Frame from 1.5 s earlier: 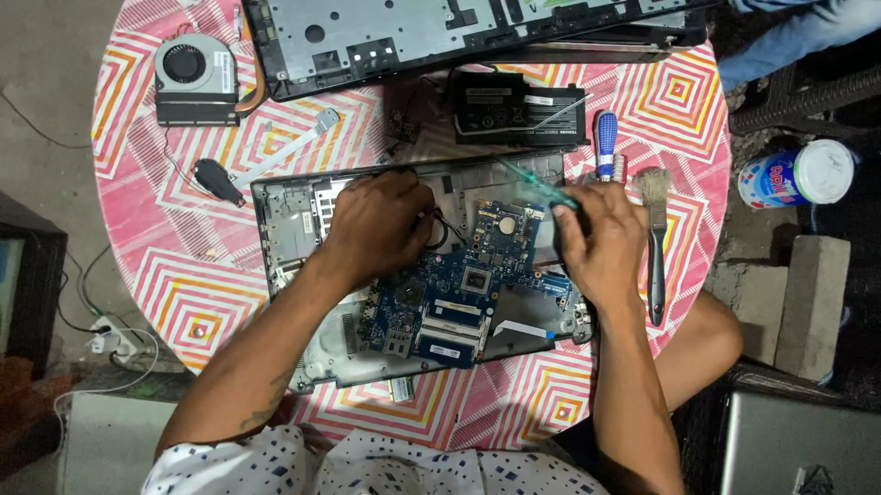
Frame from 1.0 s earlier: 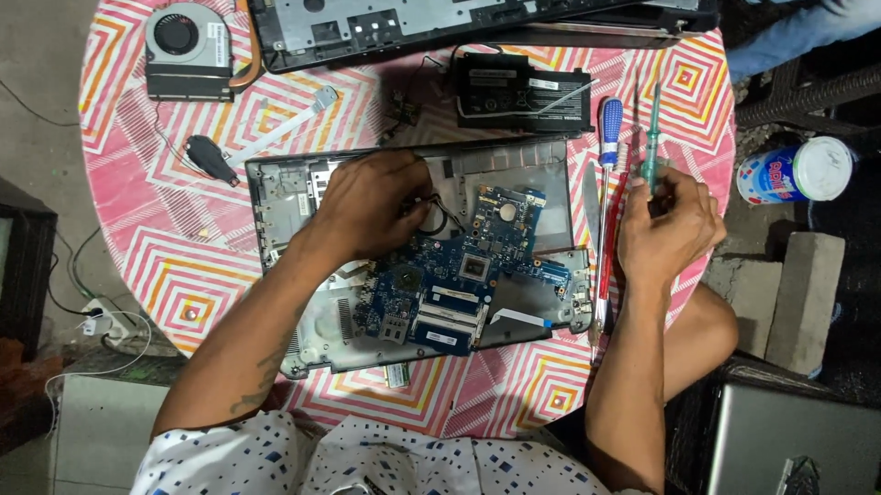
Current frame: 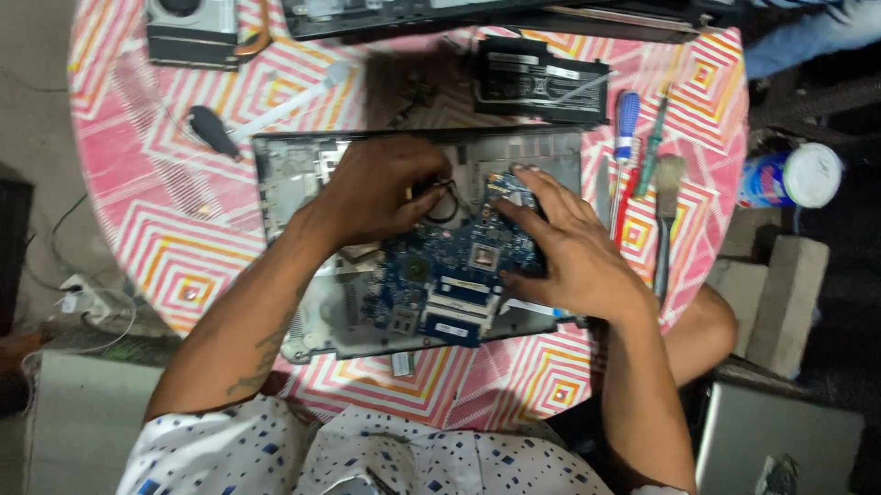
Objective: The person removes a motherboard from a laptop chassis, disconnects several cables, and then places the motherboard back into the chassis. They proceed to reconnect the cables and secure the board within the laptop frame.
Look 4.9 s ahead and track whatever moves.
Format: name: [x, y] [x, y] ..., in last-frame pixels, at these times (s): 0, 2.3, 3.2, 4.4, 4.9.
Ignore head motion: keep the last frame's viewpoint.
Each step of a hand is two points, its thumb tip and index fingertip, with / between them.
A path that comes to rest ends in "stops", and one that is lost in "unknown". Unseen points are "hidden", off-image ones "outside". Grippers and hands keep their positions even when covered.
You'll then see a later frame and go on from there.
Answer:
blue laptop motherboard: [458, 264] [350, 229] [342, 219] [318, 191] [307, 174]
black and grey display cable: [452, 203] hidden hidden [473, 251] [473, 251]
left hand: [442, 193]/[441, 179] [262, 286]/[244, 251] [242, 261]/[231, 240] [238, 260]/[225, 227] [215, 251]/[169, 220]
right hand: [507, 282]/[497, 208] [510, 369]/[506, 363] [548, 330]/[543, 326] [504, 296]/[504, 282] [495, 304]/[495, 289]

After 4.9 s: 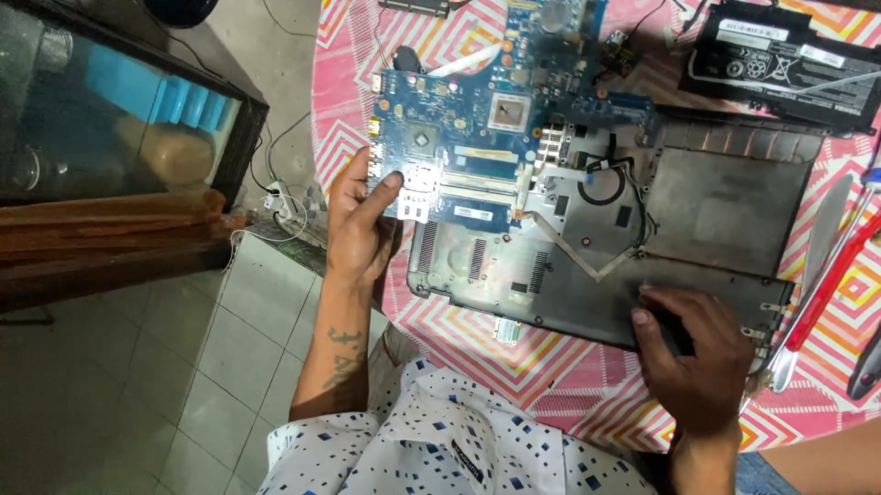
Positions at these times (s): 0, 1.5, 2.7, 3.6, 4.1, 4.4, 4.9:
blue laptop motherboard: [482, 131] [673, 213] [589, 193] [534, 168] [513, 165] [537, 155] [541, 229]
left hand: [392, 180]/[364, 146] [440, 193]/[439, 186] [425, 181]/[415, 170] [409, 187]/[422, 174] [420, 190]/[417, 165] [394, 175]/[404, 161] [369, 175]/[392, 169]
right hand: [639, 310]/[645, 295] [698, 278]/[708, 265] [622, 246]/[629, 237] [569, 217]/[564, 198] [553, 226]/[556, 195] [571, 215]/[575, 183] [579, 282]/[574, 258]

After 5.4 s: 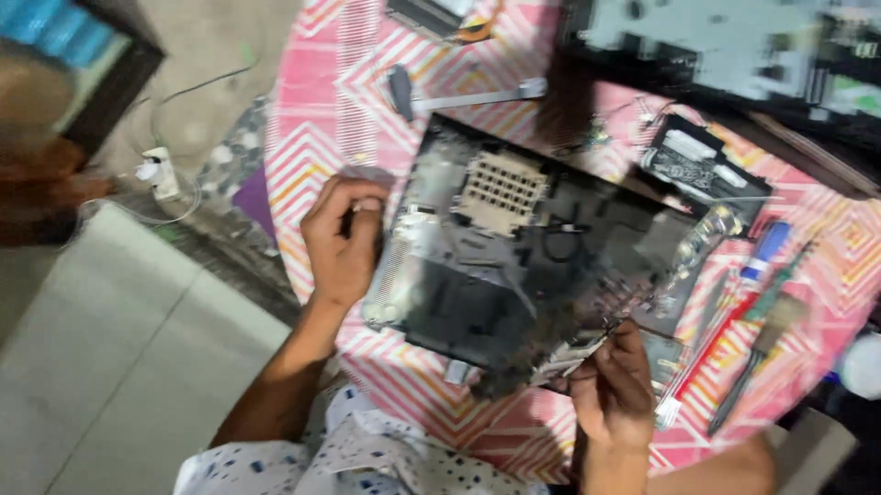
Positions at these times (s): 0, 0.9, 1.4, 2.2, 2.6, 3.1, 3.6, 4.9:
blue laptop motherboard: [606, 319] [717, 387] [580, 293] [471, 270] [455, 253] [405, 233] [484, 262] [525, 269]
black and grey display cable: [551, 296] [551, 296] [551, 296] [551, 296] [551, 296] [550, 310] [583, 302] [585, 313]
left hand: [372, 201]/[387, 197] [399, 201]/[402, 197] [394, 196]/[395, 197] [397, 200]/[401, 192] [373, 220]/[380, 192] [329, 199]/[333, 177] [414, 214]/[422, 192] [538, 301]/[536, 222]
right hand: [602, 352]/[601, 329] [669, 350]/[635, 318] [600, 339]/[594, 324] [511, 319]/[496, 298] [506, 311]/[488, 285] [594, 236]/[592, 232] [677, 286]/[676, 288] [668, 341]/[673, 341]

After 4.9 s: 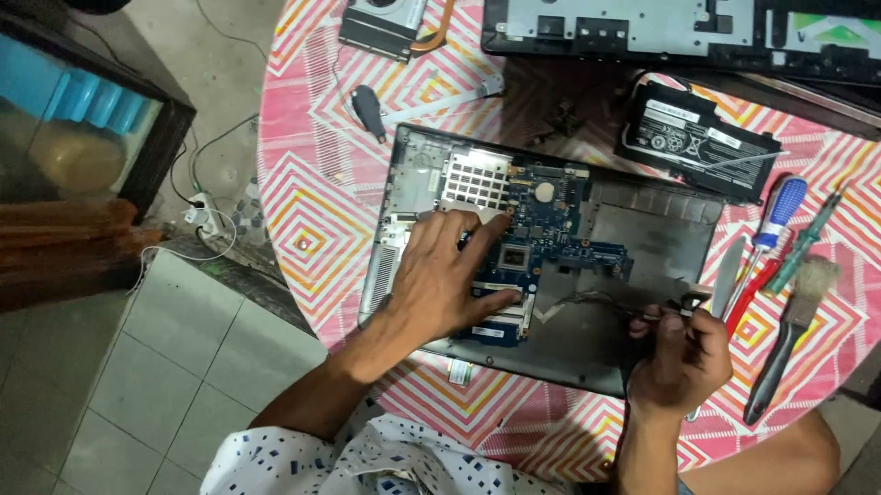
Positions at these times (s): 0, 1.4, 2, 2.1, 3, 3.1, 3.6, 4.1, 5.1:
blue laptop motherboard: [496, 261] [351, 220] [430, 233] [444, 239] [439, 244] [439, 244] [442, 244] [444, 259] [451, 266]
left hand: [520, 293]/[504, 214] [335, 256]/[340, 268] [425, 282]/[435, 267] [455, 297]/[460, 282] [494, 346]/[478, 327] [494, 341]/[475, 315] [449, 291]/[412, 234] [427, 318]/[406, 225] [358, 227]/[381, 195]
right hand: [673, 320]/[680, 320] [668, 310]/[661, 312] [667, 312]/[657, 314] [667, 312]/[656, 315] [668, 308]/[663, 310] [668, 308]/[663, 311] [668, 308]/[665, 311] [669, 314]/[658, 312] [648, 314]/[650, 317]

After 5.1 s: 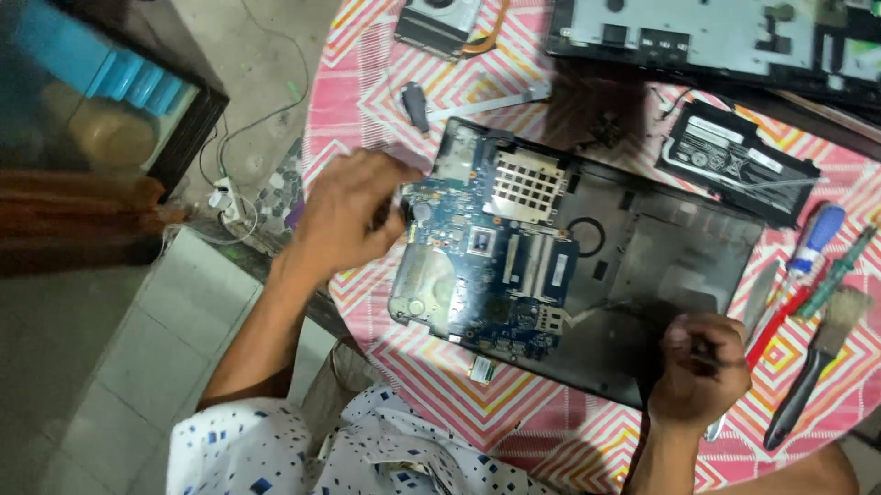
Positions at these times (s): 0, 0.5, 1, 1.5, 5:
blue laptop motherboard: [491, 261] [497, 252] [504, 243] [499, 242] [501, 260]
black and grey display cable: [626, 311] [587, 306] [605, 299] [598, 308] [610, 293]
left hand: [405, 216]/[429, 186] [394, 219]/[407, 182] [394, 184]/[427, 171] [422, 179]/[424, 172] [436, 193]/[435, 159]
right hand: [679, 327]/[679, 330] [574, 297]/[587, 302] [588, 297]/[601, 274] [579, 300]/[595, 272] outside

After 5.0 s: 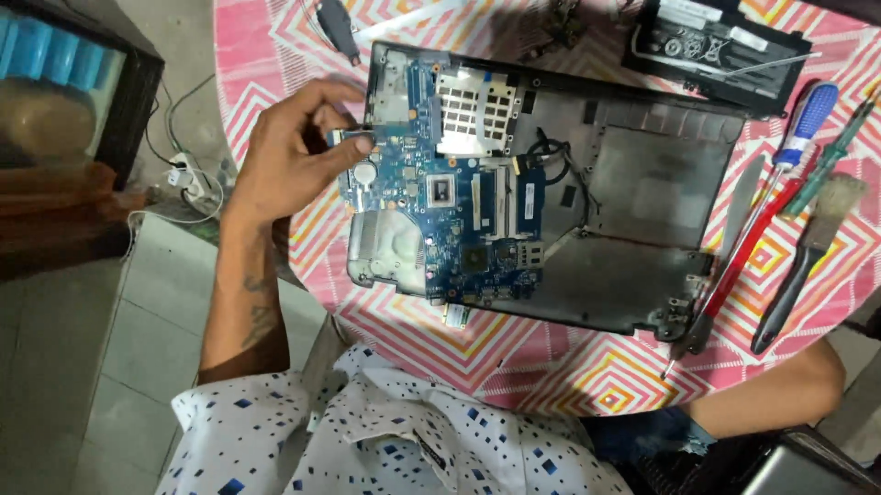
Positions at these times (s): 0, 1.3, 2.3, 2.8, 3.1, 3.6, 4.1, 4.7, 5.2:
blue laptop motherboard: [454, 209] [314, 173] [504, 170] [548, 222] [592, 239] [558, 219] [508, 208] [641, 270] [608, 272]
left hand: [369, 142]/[359, 101] [206, 140]/[227, 95] [407, 272]/[396, 258] [474, 322]/[466, 300] [502, 344]/[496, 324] [398, 353]/[417, 363] [429, 290]/[441, 243] [369, 182]/[361, 181] [349, 168]/[351, 159]
right hand: [703, 467]/[688, 473] [817, 394]/[796, 397] [633, 282]/[629, 264] [649, 256]/[671, 213] [685, 246]/[708, 205] [663, 179]/[678, 131] [577, 122]/[571, 100] [731, 195]/[735, 174] [685, 201]/[688, 178]

